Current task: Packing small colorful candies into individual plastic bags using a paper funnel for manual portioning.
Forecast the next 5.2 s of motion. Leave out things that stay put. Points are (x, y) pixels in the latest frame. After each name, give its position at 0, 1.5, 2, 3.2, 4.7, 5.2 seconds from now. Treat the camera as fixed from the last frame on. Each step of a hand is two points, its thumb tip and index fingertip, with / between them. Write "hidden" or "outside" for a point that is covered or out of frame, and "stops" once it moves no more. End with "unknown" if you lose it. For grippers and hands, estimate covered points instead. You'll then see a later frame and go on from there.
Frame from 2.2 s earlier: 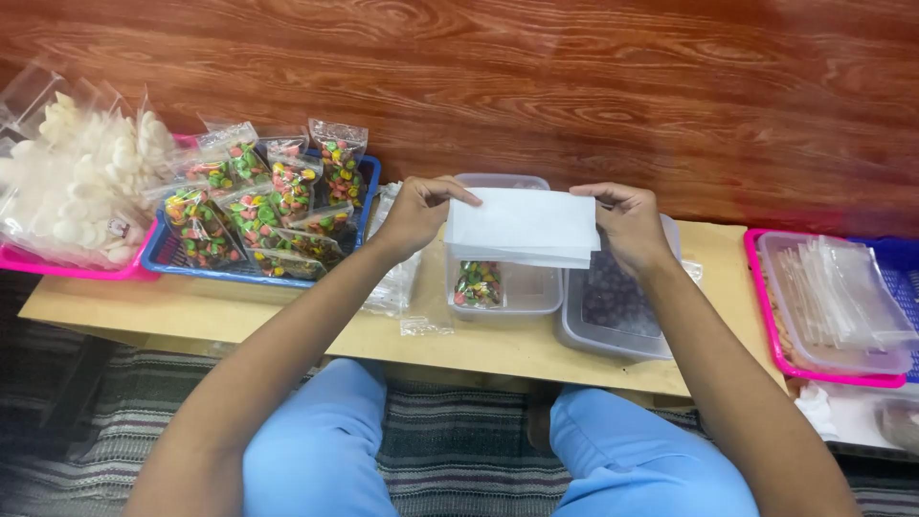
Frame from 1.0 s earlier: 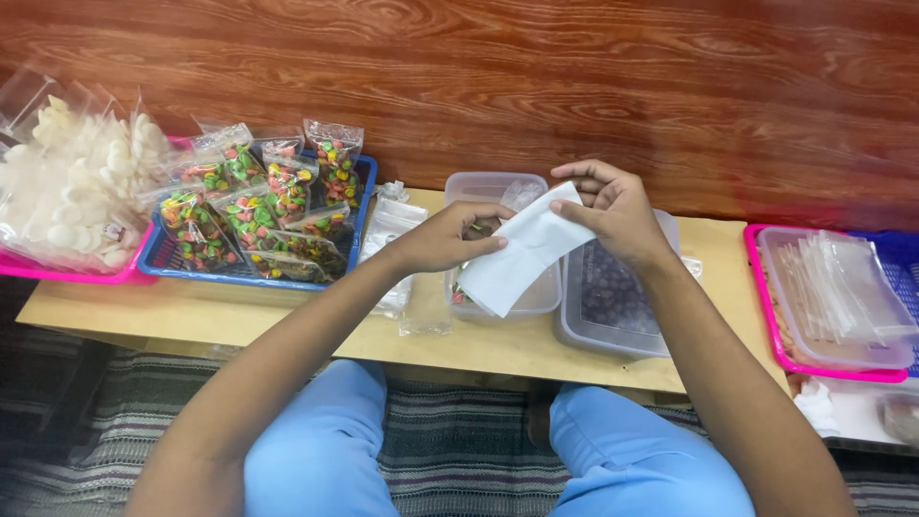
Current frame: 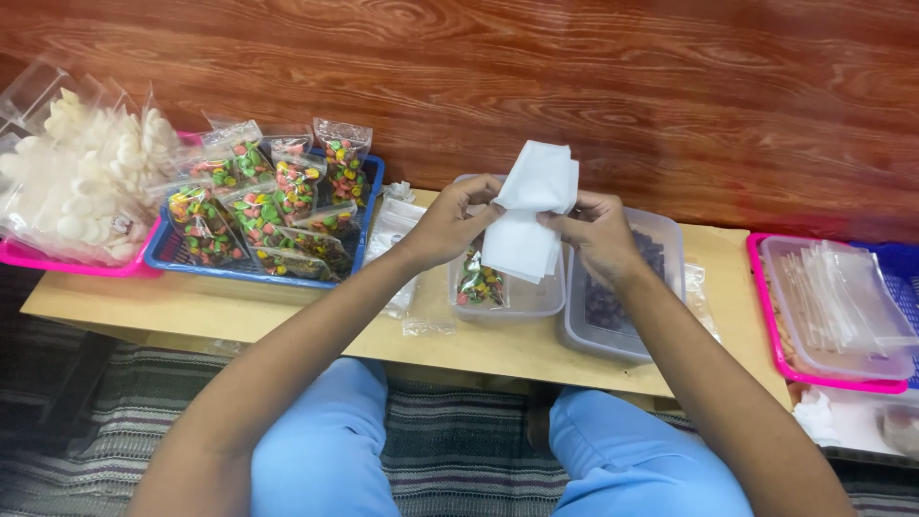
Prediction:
white paper tissue: (530, 211) (529, 242) (533, 233) (565, 230) (525, 253) (527, 260)
left hand: (505, 201)/(517, 198) (508, 210)/(509, 209) (498, 208)/(506, 177) (546, 225)/(555, 216) (502, 249)/(516, 241) (515, 256)/(521, 231)
right hand: (536, 221)/(542, 194) (564, 192)/(533, 210) (531, 233)/(540, 203) (564, 228)/(572, 205) (530, 256)/(526, 229) (526, 266)/(524, 236)

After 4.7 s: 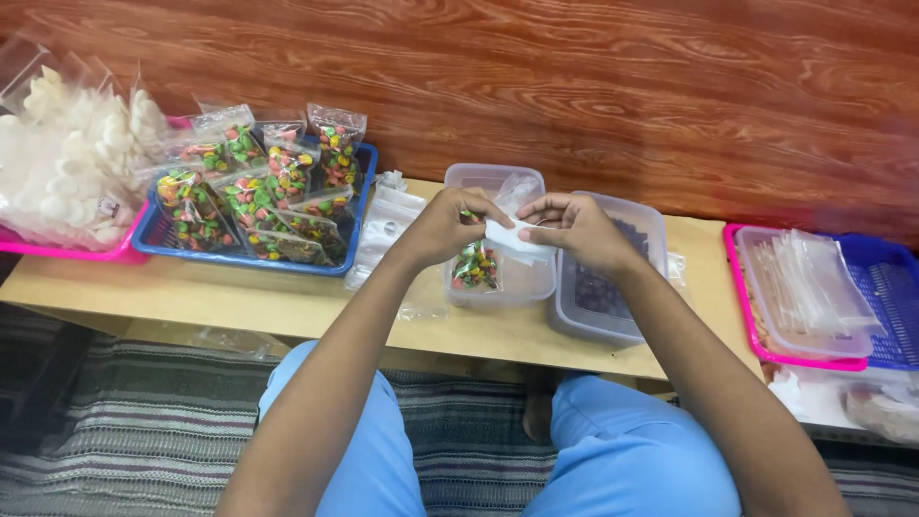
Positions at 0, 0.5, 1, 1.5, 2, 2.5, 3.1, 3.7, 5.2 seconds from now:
white paper tissue: (518, 237) (520, 244) (525, 237) (537, 234) (548, 228) (565, 211) (515, 202) (525, 201) (524, 243)
clear zip bag of colorful candies: (475, 258) (475, 258) (479, 246) (472, 216) (489, 236) (476, 204) (497, 260) (496, 258) (501, 268)
left hand: (496, 232)/(511, 224) (509, 239)/(514, 215) (499, 255)/(452, 231) (490, 238)/(457, 213) (509, 248)/(470, 219) (498, 225)/(466, 197) (514, 245)/(506, 214) (522, 249)/(522, 221) (525, 255)/(525, 233)
right hand: (524, 240)/(519, 214) (519, 250)/(517, 221) (527, 244)/(527, 220) (539, 239)/(539, 213) (546, 230)/(547, 207) (564, 211)/(558, 193) (531, 225)/(516, 201) (538, 241)/(521, 204) (523, 270)/(509, 233)

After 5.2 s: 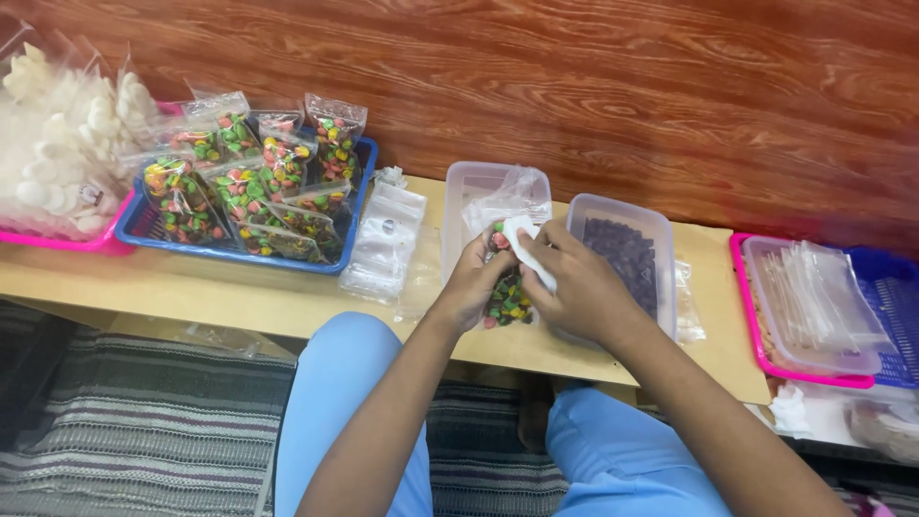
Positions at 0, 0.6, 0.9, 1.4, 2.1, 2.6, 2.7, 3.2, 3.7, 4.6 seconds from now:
white paper tissue: (528, 247) (513, 239) (510, 239) (507, 246) (488, 275) (499, 245) (484, 273) (488, 266) (491, 278) (531, 251)
left hand: (530, 260)/(530, 237) (512, 256)/(520, 235) (515, 260)/(529, 236) (473, 208)/(531, 227) (466, 219)/(516, 244) (468, 211)/(531, 235) (461, 222)/(509, 251) (470, 217)/(509, 227) (494, 222)/(511, 243) (509, 231)/(511, 253)
right hand: (526, 275)/(512, 236) (528, 270)/(513, 254) (535, 260)/(508, 238) (522, 262)/(502, 254) (508, 301)/(488, 290) (517, 269)/(495, 251) (504, 291)/(478, 282) (506, 290)/(490, 276) (507, 297)/(492, 285) (537, 260)/(528, 247)

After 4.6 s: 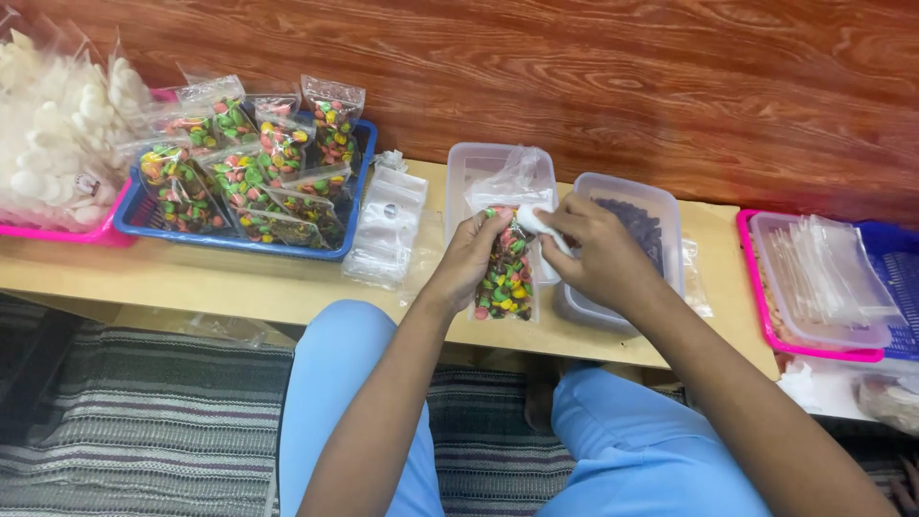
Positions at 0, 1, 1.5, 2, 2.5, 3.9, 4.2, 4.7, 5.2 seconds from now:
white paper tissue: (537, 230) (515, 250) (520, 259) (514, 264) (516, 260) (485, 245) (489, 231) (468, 289) (477, 256)
clear zip bag of colorful candies: (505, 258) (488, 240) (487, 239) (471, 229) (481, 241) (486, 249) (487, 253) (488, 240) (477, 242)
left hand: (514, 209)/(517, 232) (483, 193)/(495, 214) (484, 192)/(490, 218) (451, 179)/(457, 215) (484, 192)/(484, 223) (487, 193)/(486, 208) (479, 195)/(496, 199) (460, 195)/(499, 192) (448, 172)/(476, 181)
right hand: (544, 239)/(534, 226) (517, 248)/(510, 242) (518, 256)/(522, 249) (507, 249)/(494, 240) (508, 244)/(499, 237) (499, 262)/(486, 259) (499, 251)/(488, 241) (470, 300)/(469, 294) (483, 270)/(485, 270)

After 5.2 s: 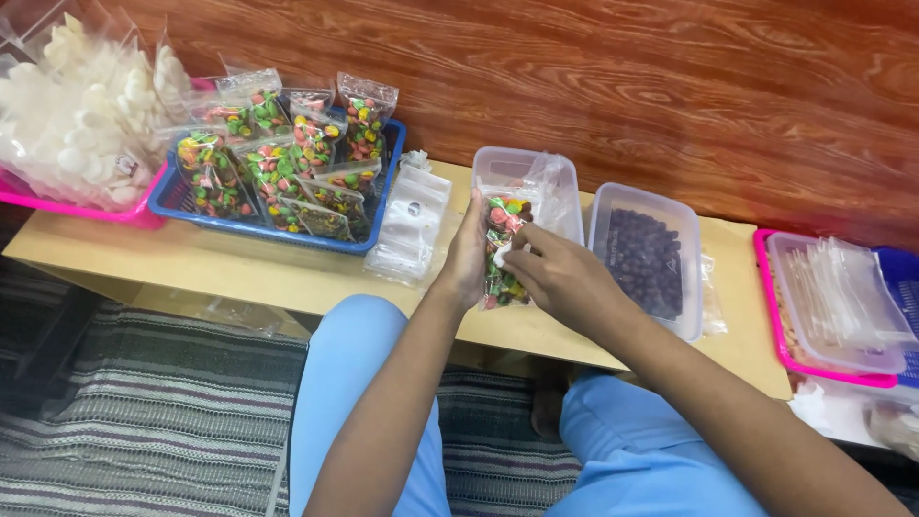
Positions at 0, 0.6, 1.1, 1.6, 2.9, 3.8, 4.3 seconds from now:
white paper tissue: (504, 256) (501, 283) (509, 287) (517, 255) (556, 293) (512, 259) (483, 287)
left hand: (484, 171)/(504, 183) (461, 195)/(527, 215) (466, 195)/(529, 210) (464, 191)/(509, 205) (450, 191)/(522, 203) (456, 186)/(502, 202) (455, 184)/(482, 192)
right hand: (509, 269)/(511, 270) (506, 292)/(508, 291) (517, 297)/(521, 293) (525, 267)/(523, 270) (542, 304)/(538, 301) (515, 272)/(506, 269) (491, 301)/(481, 295)

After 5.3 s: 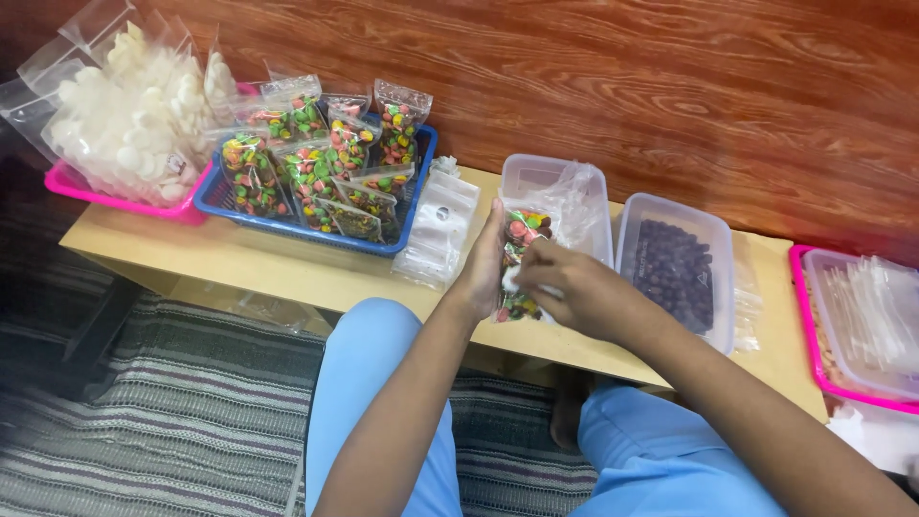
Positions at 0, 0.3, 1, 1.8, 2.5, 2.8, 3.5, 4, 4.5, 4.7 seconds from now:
white paper tissue: (514, 280) (520, 264) (565, 234) (592, 230) (608, 247) (604, 246) (587, 235) (579, 235) (584, 239) (587, 235)
clear zip bag of colorful candies: (524, 254) (528, 263) (534, 270) (546, 265) (542, 272) (556, 269) (551, 270) stops
left hand: (508, 182)/(529, 198) (516, 201)/(552, 219) (543, 212)/(572, 240) (526, 201)/(556, 254) (555, 229)/(554, 225) (574, 239)/(526, 202) (594, 238)/(583, 236) (585, 255)/(582, 247) stops
right hand: (525, 293)/(522, 292) (525, 280)/(518, 277) (558, 227)/(555, 220) (587, 225)/(584, 212) (599, 209)/(585, 208) (585, 227)/(585, 215) (587, 226)/(583, 212) (568, 230)/(558, 222) (566, 235)/(557, 230) (576, 230)/(568, 224)

